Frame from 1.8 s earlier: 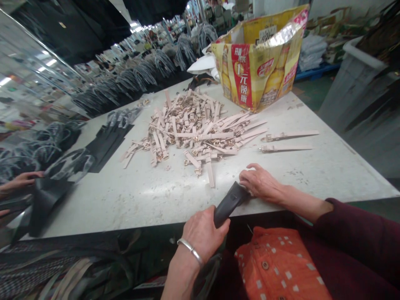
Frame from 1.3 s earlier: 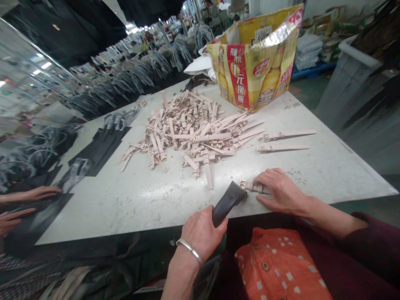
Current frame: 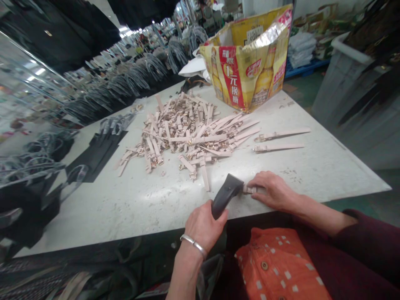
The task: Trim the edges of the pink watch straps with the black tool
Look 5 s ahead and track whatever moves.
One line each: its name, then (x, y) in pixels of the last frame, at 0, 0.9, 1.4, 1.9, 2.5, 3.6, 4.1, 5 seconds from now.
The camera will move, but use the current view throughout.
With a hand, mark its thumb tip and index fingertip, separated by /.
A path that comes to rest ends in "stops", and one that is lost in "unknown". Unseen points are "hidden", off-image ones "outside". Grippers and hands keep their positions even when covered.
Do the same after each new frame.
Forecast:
black electric trimmer: (225, 196) (234, 206) (235, 200) (223, 206) (224, 204) (220, 220) (223, 202) (216, 207)
pink strap with buckle: (255, 190) (260, 187) (261, 185) (258, 189) (258, 191) (250, 199) (252, 199) (262, 172)
left hand: (222, 212)/(216, 215) (231, 222)/(223, 225) (234, 214)/(226, 217) (223, 220)/(215, 224) (223, 217)/(216, 221) (219, 236)/(212, 238) (223, 218)/(216, 222) (214, 220)/(211, 224)
right hand: (253, 194)/(249, 189) (255, 194)/(246, 176) (256, 193)/(246, 173) (257, 195)/(246, 177) (256, 195)/(249, 185) (254, 203)/(251, 205) (256, 201)/(254, 199) (265, 174)/(265, 173)

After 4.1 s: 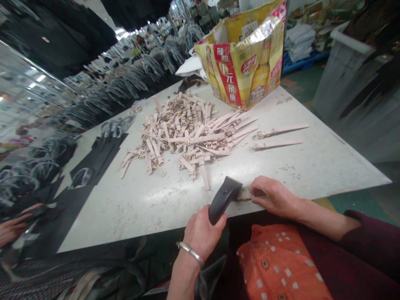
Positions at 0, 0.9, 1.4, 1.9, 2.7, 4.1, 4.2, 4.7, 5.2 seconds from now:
black electric trimmer: (223, 201) (216, 206) (207, 216) (209, 218) (212, 212) (220, 210) stops
pink strap with buckle: (250, 197) (259, 170) (286, 137) stops
pink strap with buckle: (213, 151) (213, 151) (213, 151) (208, 156) (248, 175) (246, 191) stops
left hand: (222, 216)/(216, 220) (214, 219)/(211, 223) (206, 232)/(204, 233) (208, 233)/(207, 235) (212, 227)/(207, 227) (217, 226)/(212, 229) (217, 224)/(212, 227) (218, 227)/(213, 230) (219, 227)/(213, 229)
right hand: (255, 199)/(253, 196) (264, 171)/(263, 171) (247, 147)/(244, 145) (220, 154)/(224, 157) (266, 175)/(274, 183) (252, 190)/(241, 193) (250, 191)/(242, 193) (243, 188)/(244, 190) (236, 183)/(239, 184)

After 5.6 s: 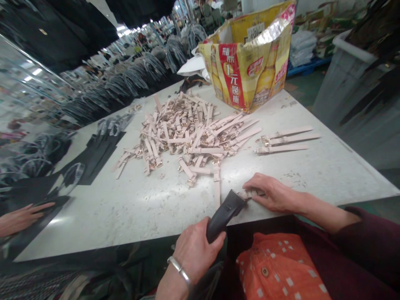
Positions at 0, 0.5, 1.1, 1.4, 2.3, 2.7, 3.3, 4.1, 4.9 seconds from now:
black electric trimmer: (224, 215) (221, 212) (222, 209) (221, 211) (237, 207) (222, 200) (223, 220) stops
pink strap with buckle: (252, 194) (255, 192) (254, 192) (255, 192) (261, 190) (254, 192) (254, 202) stops
left hand: (221, 232)/(214, 233) (218, 228)/(212, 230) (219, 226)/(213, 228) (221, 227)/(214, 231) (233, 223)/(225, 225) (223, 216)/(216, 219) (221, 239)/(214, 242) (220, 237)/(215, 240) (221, 235)/(216, 239)
right hand: (255, 197)/(245, 191) (256, 196)/(243, 186) (255, 196)/(251, 192) (258, 197)/(251, 193) (260, 195)/(252, 192) (257, 192)/(253, 190) (258, 202)/(257, 205) (253, 196)/(252, 201) (253, 196)/(258, 202)

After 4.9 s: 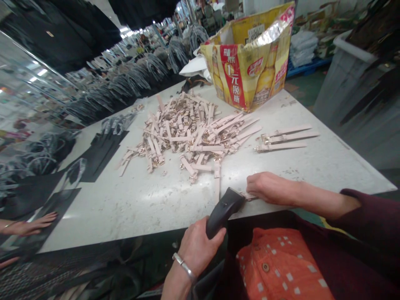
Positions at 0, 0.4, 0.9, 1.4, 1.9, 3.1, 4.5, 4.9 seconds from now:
black electric trimmer: (223, 212) (222, 212) (223, 209) (226, 207) (226, 213) (232, 205) (223, 198) (223, 214)
pink strap with buckle: (251, 197) (247, 198) (250, 197) (273, 211) (253, 190) (263, 192) (257, 192) (258, 191)
left hand: (221, 228)/(216, 233) (221, 228)/(216, 232) (222, 226)/(217, 230) (224, 224)/(218, 227) (224, 229)/(217, 231) (229, 221)/(221, 223) (225, 214)/(218, 216) (223, 229)/(217, 232)
right hand: (253, 191)/(258, 197) (250, 193)/(251, 198) (253, 188)/(252, 191) (259, 191)/(262, 187) (261, 191)/(261, 191) (260, 198)/(249, 180) stops

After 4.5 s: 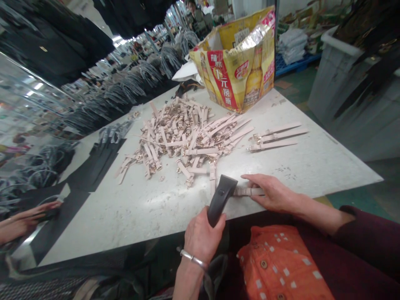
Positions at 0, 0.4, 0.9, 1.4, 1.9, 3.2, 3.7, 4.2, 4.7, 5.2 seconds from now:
black electric trimmer: (219, 200) (220, 215) (218, 215) (232, 202) (208, 225) (208, 229) (213, 220) (222, 205) (214, 208) (210, 199)
pink strap with buckle: (251, 192) (252, 191) (253, 191) (254, 187) (270, 140) (280, 134) stops
pink strap with buckle: (212, 182) (212, 182) (212, 182) (212, 182) (212, 182) (233, 192) (240, 194) (244, 191) (243, 190) (241, 190)
left hand: (221, 215)/(215, 218) (220, 231)/(215, 233) (219, 230)/(214, 233) (231, 219)/(225, 222) (208, 240)/(207, 243) (209, 246)/(206, 251) (210, 235)/(204, 237) (216, 221)/(209, 223) (209, 223)/(202, 224) (210, 214)/(204, 217)
right hand: (255, 195)/(242, 177) (255, 195)/(244, 180) (253, 193)/(245, 181) (254, 196)/(244, 182) (276, 141)/(271, 136) (249, 189)/(236, 185) (241, 196)/(237, 194) (244, 195)/(238, 194) (245, 193)/(238, 191) (245, 192)/(237, 190)

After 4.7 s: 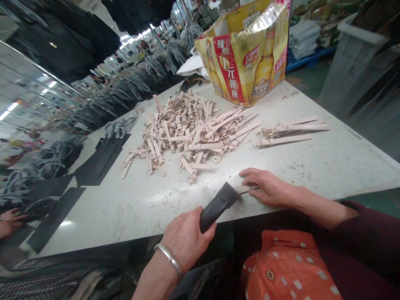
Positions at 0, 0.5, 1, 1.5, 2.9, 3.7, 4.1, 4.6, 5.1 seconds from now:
black electric trimmer: (217, 207) (213, 197) (226, 196) (219, 205) (207, 210) (221, 215) (218, 214) (220, 207) (224, 205)
pink strap with buckle: (249, 188) (247, 188) (251, 186) (249, 187) (241, 192) (244, 196) (243, 193) (246, 190) (246, 189)
left hand: (211, 222)/(204, 224) (213, 213)/(206, 217) (220, 212)/(212, 213) (213, 221)/(206, 223) (208, 227)/(201, 233) (218, 233)/(212, 236) (214, 232)/(208, 234) (216, 225)/(209, 229) (218, 223)/(212, 226)
right hand: (252, 192)/(243, 190) (252, 190)/(243, 189) (251, 190)/(241, 188) (252, 190)/(243, 189) (251, 187)/(251, 191) (245, 195)/(247, 198) (242, 189)/(243, 191) (243, 185)/(244, 189) (245, 185)/(245, 188)

